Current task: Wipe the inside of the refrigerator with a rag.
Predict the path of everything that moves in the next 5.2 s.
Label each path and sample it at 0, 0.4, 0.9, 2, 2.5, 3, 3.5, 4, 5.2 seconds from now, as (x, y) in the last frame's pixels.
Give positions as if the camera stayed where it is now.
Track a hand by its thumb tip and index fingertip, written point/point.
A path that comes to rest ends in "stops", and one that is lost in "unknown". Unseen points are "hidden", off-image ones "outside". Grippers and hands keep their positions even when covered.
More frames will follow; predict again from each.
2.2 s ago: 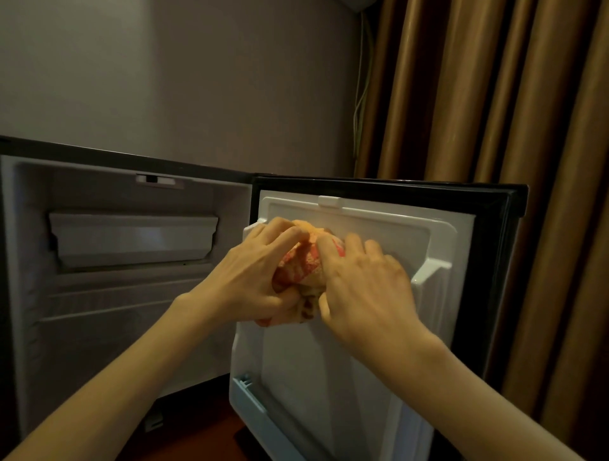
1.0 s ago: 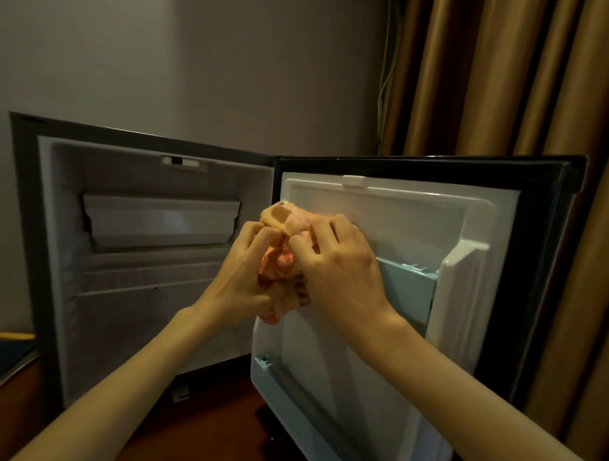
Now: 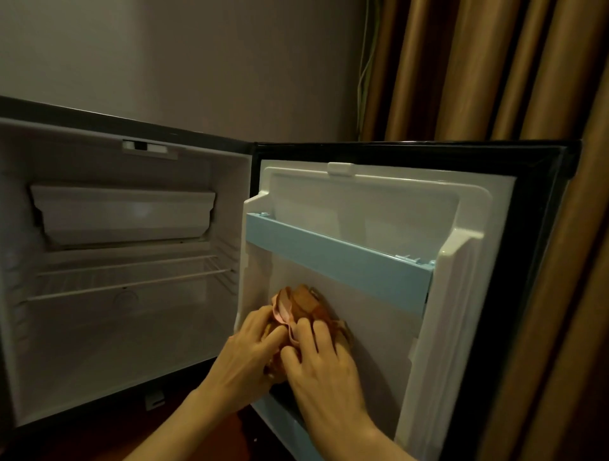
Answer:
orange and red patterned rag: (300, 321) (295, 291) (305, 336) (334, 303) (307, 359) (262, 387) (307, 431) (275, 406) (383, 302)
left hand: (283, 376)/(294, 332) (296, 317)/(299, 285) (291, 363)/(304, 333) (326, 313)/(334, 290) (277, 375)/(295, 353) (255, 426)/(264, 373) outside/(323, 402) (272, 448)/(282, 381) (367, 325)/(374, 271)
right hand: (297, 405)/(294, 370) (305, 362)/(302, 323) (313, 422)/(308, 387) (357, 416)/(346, 340) outside/(307, 407) (278, 409)/(266, 364) outside/(320, 405) (292, 420)/(280, 366) (416, 391)/(422, 292)

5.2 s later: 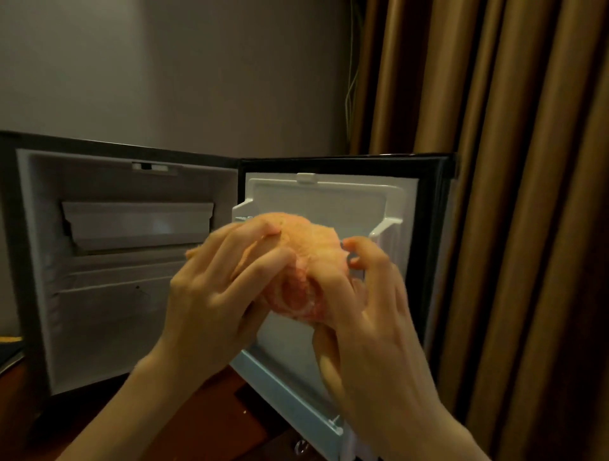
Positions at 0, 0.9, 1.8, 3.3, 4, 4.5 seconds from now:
orange and red patterned rag: (293, 266) (367, 344) (390, 303) (400, 266) outside (471, 361)
left hand: (289, 286)/(285, 245) (374, 367)/(382, 352) (393, 332)/(399, 304) (385, 289)/(413, 257) outside (476, 392)/(500, 368)
right hand: (315, 326)/(312, 256) (392, 395)/(383, 362) (406, 345)/(412, 313) (411, 305)/(413, 269) outside (459, 410)/(503, 351)

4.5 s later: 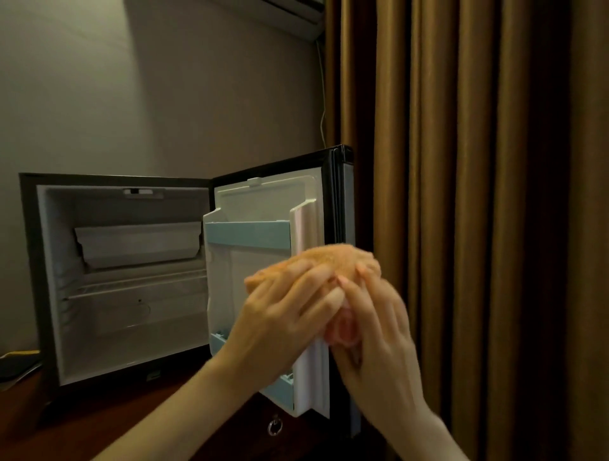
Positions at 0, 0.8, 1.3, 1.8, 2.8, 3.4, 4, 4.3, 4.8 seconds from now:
orange and red patterned rag: (328, 285) (366, 168) (352, 228) (352, 222) (348, 256) (343, 242) (349, 250) (346, 259) (339, 231)
left hand: (337, 311)/(342, 285) (322, 227)/(311, 203) (332, 236)/(310, 216) (329, 234)/(304, 228) (294, 235)/(302, 209) (291, 244)/(293, 209) (292, 238)/(295, 208) (288, 237)/(294, 208) (279, 237)/(286, 210)
right hand: (328, 328)/(346, 273) (397, 148)/(401, 120) (353, 231)/(361, 197) (325, 264)/(344, 203) (332, 287)/(342, 235) (324, 267)/(336, 216) (328, 280)/(341, 231) (326, 285)/(338, 236) (326, 246)/(336, 198)

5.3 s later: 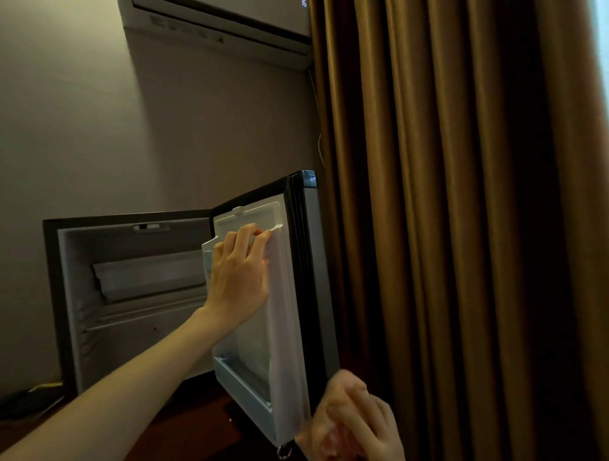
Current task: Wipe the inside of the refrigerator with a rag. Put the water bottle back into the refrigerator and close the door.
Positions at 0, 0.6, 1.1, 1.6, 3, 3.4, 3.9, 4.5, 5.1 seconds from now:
orange and red patterned rag: (333, 420) (304, 226) hidden hidden (308, 360) (264, 344) (142, 375) (35, 428) outside
right hand: outside/(319, 410) (290, 231)/(304, 195) unknown

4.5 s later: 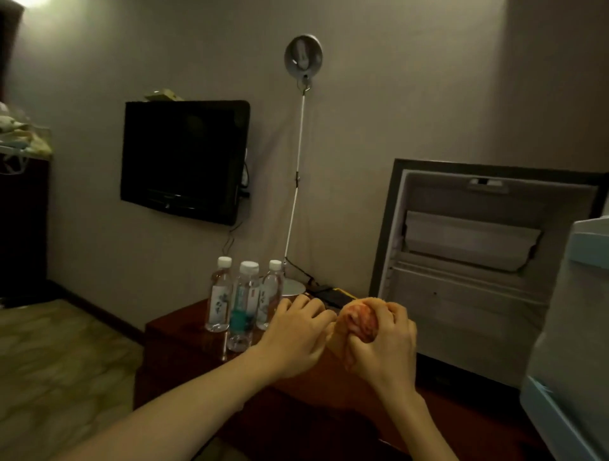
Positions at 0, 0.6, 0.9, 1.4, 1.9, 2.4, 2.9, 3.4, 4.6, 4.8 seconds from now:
orange and red patterned rag: (356, 328) (303, 363) (304, 369) (312, 372) stops
water bottle with teal label: (245, 307) (245, 307) (245, 307) (245, 307) (252, 311) (292, 303) (296, 302) (381, 308) (472, 253) (466, 240)
clear water bottle with white label: (220, 296) (220, 296) (220, 296) (220, 296) (220, 296) (221, 299) (224, 307) (282, 314) (424, 245) (426, 233)
left hand: (327, 332)/(334, 317) (275, 352)/(282, 339) (264, 348)/(273, 332) (224, 330)/(233, 313) (225, 281)/(232, 263) (234, 278)/(237, 265) (234, 295)/(249, 276) (293, 280)/(304, 276) (438, 220)/(442, 211) (437, 208)/(439, 200)
right hand: (351, 333)/(363, 300) (297, 347)/(310, 322) (289, 323)/(308, 304) (232, 267)/(241, 250) (250, 272)/(254, 261) (290, 264)/(293, 255) (298, 266)/(302, 256) (371, 257)/(373, 242) (475, 213)/(489, 201) (471, 203)/(485, 193)

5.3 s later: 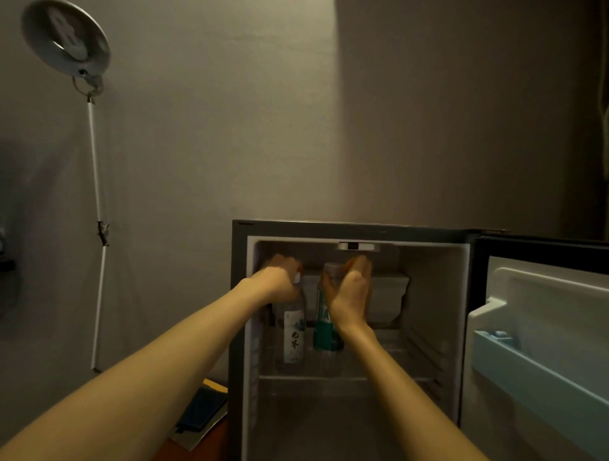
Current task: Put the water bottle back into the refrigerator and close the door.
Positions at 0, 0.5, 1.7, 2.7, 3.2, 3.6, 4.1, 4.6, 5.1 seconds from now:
clear water bottle with white label: outside outside outside outside outside (349, 418) (391, 329) (374, 318) (374, 324)
left hand: (298, 288)/(300, 279) (300, 297)/(309, 266) (73, 403)/(101, 364) outside outside/(107, 458) (288, 396)/(302, 368) (346, 356)/(356, 330) (328, 353)/(341, 331) (314, 363)/(324, 336)
right hand: (328, 273)/(349, 261) (321, 273)/(336, 266) (127, 369)/(146, 337) outside (142, 445)/(167, 418) (334, 361)/(360, 340) (384, 290)/(405, 277) (363, 285)/(387, 270) (367, 290)/(378, 270)

